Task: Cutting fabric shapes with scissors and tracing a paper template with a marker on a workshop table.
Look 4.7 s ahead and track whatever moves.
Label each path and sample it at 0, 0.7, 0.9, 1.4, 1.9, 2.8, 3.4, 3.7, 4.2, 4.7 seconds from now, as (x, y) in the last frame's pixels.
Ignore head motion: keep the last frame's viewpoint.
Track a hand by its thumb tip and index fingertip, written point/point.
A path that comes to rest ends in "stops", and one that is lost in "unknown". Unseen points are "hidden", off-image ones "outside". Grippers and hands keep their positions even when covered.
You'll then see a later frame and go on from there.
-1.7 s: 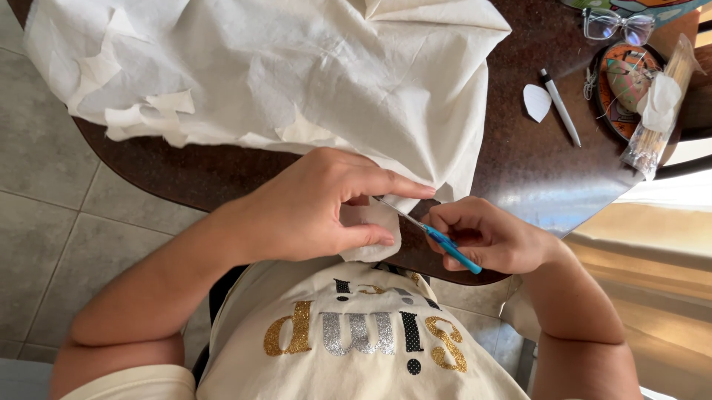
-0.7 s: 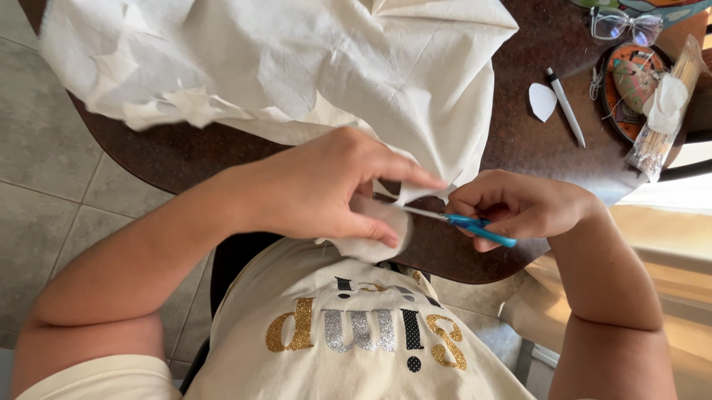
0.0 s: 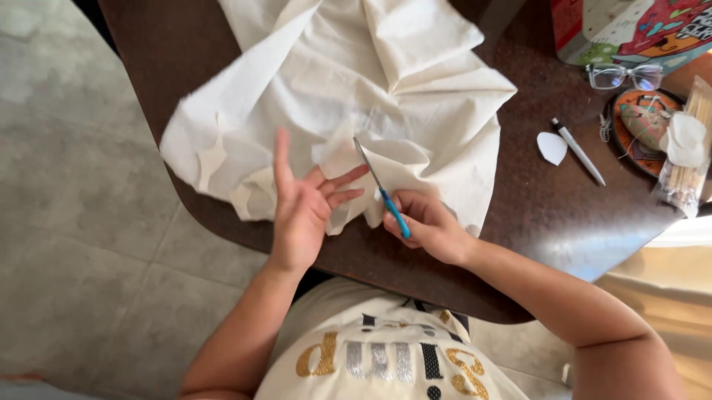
blue-handled scissors: (385, 197) (384, 214) (383, 214) (385, 219) (388, 224) (394, 234) (400, 241) stops
small white fabric cutout: (339, 161) (332, 183) (335, 184) (331, 189) (336, 195) (340, 206) (334, 206) (339, 209) (344, 212) (350, 212)
left hand: (311, 188)/(282, 130) (359, 189)/(320, 141) (362, 192)/(325, 147) (358, 194)/(318, 148) (363, 205)/(328, 156) (376, 222)/(351, 167) (363, 220)/(345, 168) (368, 224)/(354, 169) (376, 231)/(367, 173) (384, 228)/(371, 172)
right hand: (384, 214)/(394, 225) (393, 238)/(389, 245) (394, 242)/(392, 244) (392, 246)/(403, 246) (396, 252)/(405, 249) (405, 263)/(417, 254) (410, 266)/(419, 260) (412, 266)/(422, 260) (413, 267)/(423, 261) (411, 265)/(415, 261)

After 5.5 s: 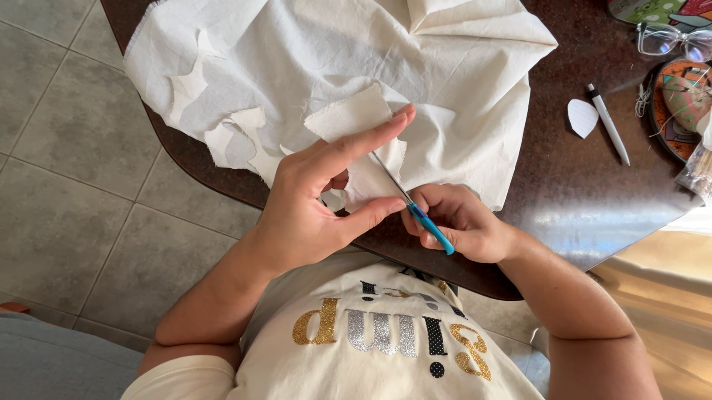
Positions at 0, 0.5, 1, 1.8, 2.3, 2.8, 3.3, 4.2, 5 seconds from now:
blue-handled scissors: (413, 207) (415, 199) (437, 213) (434, 218) (429, 219) (427, 219) (424, 218) (552, 153) (655, 71)
small white fabric cutout: (369, 178) (374, 177) (368, 193) (369, 219) (372, 222) (377, 226) (380, 226) (481, 168) (547, 66)
left hand: (408, 199)/(403, 122) (403, 200)/(391, 124) (384, 179)/(391, 134) (395, 215)/(413, 179) (395, 223)/(414, 182) (400, 225)/(421, 184) (400, 224)/(421, 181) (459, 183)/(487, 95) (507, 71)/(497, 36)
right hand: (423, 237)/(429, 233) (424, 229)/(431, 227) (465, 239)/(451, 238) (450, 251)/(470, 234) (442, 247)/(463, 238) (439, 246)/(461, 239) (437, 245)/(451, 239) (487, 173)/(512, 145) (576, 92)/(564, 88)

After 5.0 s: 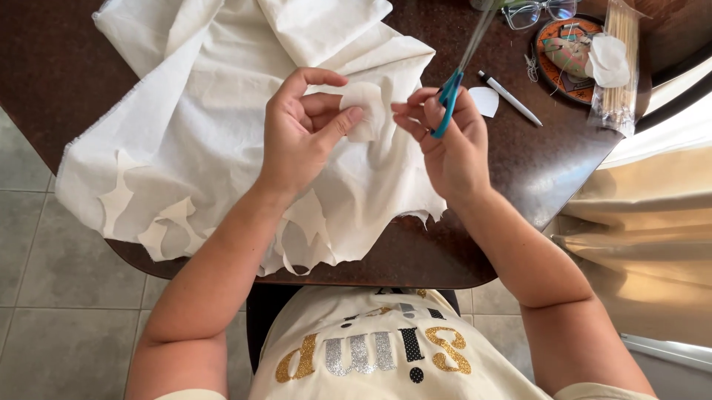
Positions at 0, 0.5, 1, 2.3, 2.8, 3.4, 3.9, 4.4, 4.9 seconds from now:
blue-handled scissors: (456, 80) (570, 62) (631, 73) (501, 161) stops
large white fabric sheet: (245, 133) (245, 133) (245, 133) (260, 117) (289, 47) (307, 102) (325, 134) (328, 103) (336, 98)
small white fabric cutout: (363, 110) (525, 60) (613, 64) (600, 65) stops
left hand: (363, 110)/(345, 87) (381, 130)/(373, 108) (287, 75)/(279, 66) (205, 216)/(211, 211) (21, 28)/(25, 19) (164, 205)/(185, 199) (242, 217)/(245, 217) (268, 168)/(280, 140) (277, 168)/(290, 132)
right hand: (432, 104)/(425, 102) (545, 68)/(568, 44) (632, 68)/(647, 85) (367, 183)/(366, 181) (504, 23)/(489, 20) (511, 47)/(496, 43) (409, 163)/(394, 161) (322, 190)/(304, 161) (312, 270)/(287, 249)

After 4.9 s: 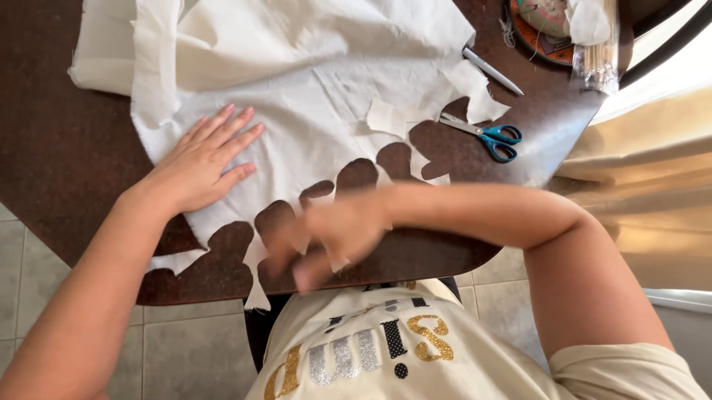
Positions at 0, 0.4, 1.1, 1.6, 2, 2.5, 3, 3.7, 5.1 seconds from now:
blue-handled scissors: (485, 134) (485, 134) (485, 134) (485, 134) (485, 134) (485, 134) (485, 134) (485, 134) (558, 100)
large white fabric sheet: (300, 94) (241, 89) (251, 95) (256, 122) (254, 115) (269, 93) (280, 115) (287, 120) (290, 105)
left hand: (253, 173)/(261, 133) (175, 144)/(184, 110) (195, 158)/(198, 127) (147, 218)/(170, 200) (190, 272)/(200, 186) (202, 260)/(263, 199) (224, 317)/(271, 269) (247, 211)/(249, 149) (197, 221)/(193, 180)
right hand: (300, 281)/(271, 261) (446, 136)/(447, 117) (427, 184)/(421, 157) (359, 151)/(351, 123) (361, 162)/(337, 111) (338, 260)/(307, 238) (376, 121)/(368, 88) (369, 147)/(354, 105) (546, 86)/(547, 85)

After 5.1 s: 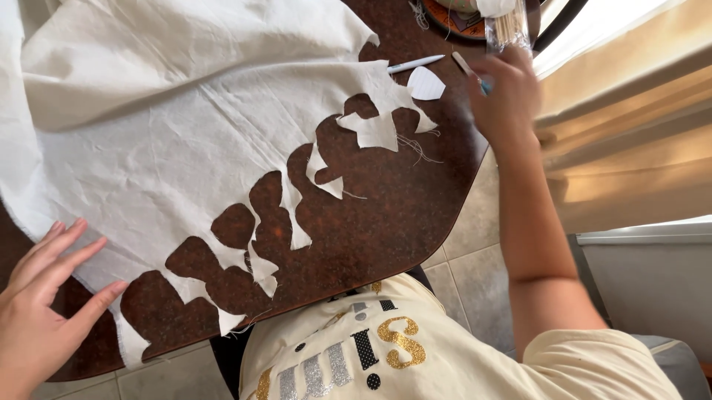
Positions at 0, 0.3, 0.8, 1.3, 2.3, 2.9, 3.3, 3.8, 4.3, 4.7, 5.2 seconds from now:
white marker with black end: (414, 63) (410, 55) (434, 78) (343, 138) hidden (176, 234) (157, 228) (161, 235) (156, 195) (153, 221) (157, 213)
white petal-shaped paper template: (425, 83) (425, 83) (425, 83) (425, 83) (403, 29) (171, 267) (166, 272) stops
left hand: (117, 283)/(103, 240) (107, 293)/(92, 251) (114, 296)/(106, 253) (138, 300)/(123, 255) (151, 311)/(147, 298) (163, 312)/(111, 285) (160, 316)/(159, 295) (157, 331)/(159, 295) (193, 318)/(170, 288) (193, 317)/(167, 285) (194, 312)/(166, 276)
right hand: (467, 71)/(468, 69) (428, 54)/(425, 52) (427, 75)/(416, 62) (329, 157)/(318, 126) (429, 73)/(419, 71) (164, 262)/(159, 240) (166, 270)/(149, 237) (172, 275)/(148, 245) (138, 218)/(124, 220) (151, 243)/(148, 240) (154, 234)/(151, 232)

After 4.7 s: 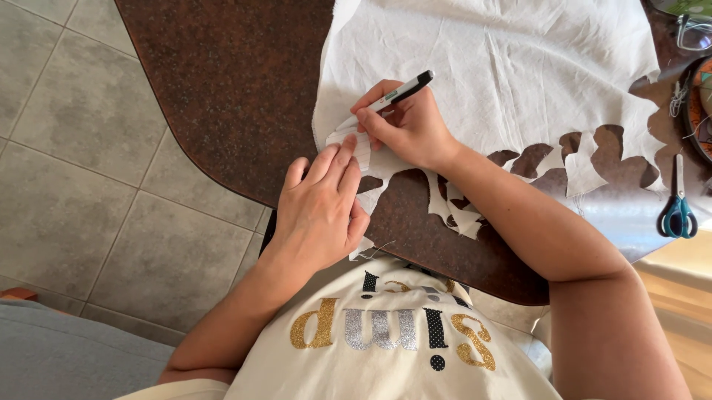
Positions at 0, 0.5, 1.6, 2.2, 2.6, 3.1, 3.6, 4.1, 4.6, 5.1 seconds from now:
white marker with black end: (386, 100) (396, 97) (418, 96) (405, 109) (409, 99) (384, 129) (382, 130) (388, 130) (380, 110) (375, 116)
left hand: (354, 200)/(355, 160) (357, 197)/(361, 152) (359, 185)/(367, 146) (368, 163)/(365, 153) (367, 160)/(364, 154) (364, 167)/(331, 98) (362, 170)/(331, 96) (372, 186)/(343, 103) (403, 220)/(362, 151) (408, 228)/(359, 159)
right hand: (361, 115)/(357, 111) (369, 110)/(366, 107) (391, 110)/(388, 120) (379, 131)/(380, 135) (387, 115)/(387, 128) (357, 140)/(352, 138) (355, 145)/(352, 145) (368, 149)/(360, 152) (353, 120)/(349, 119) (349, 131)/(344, 133)

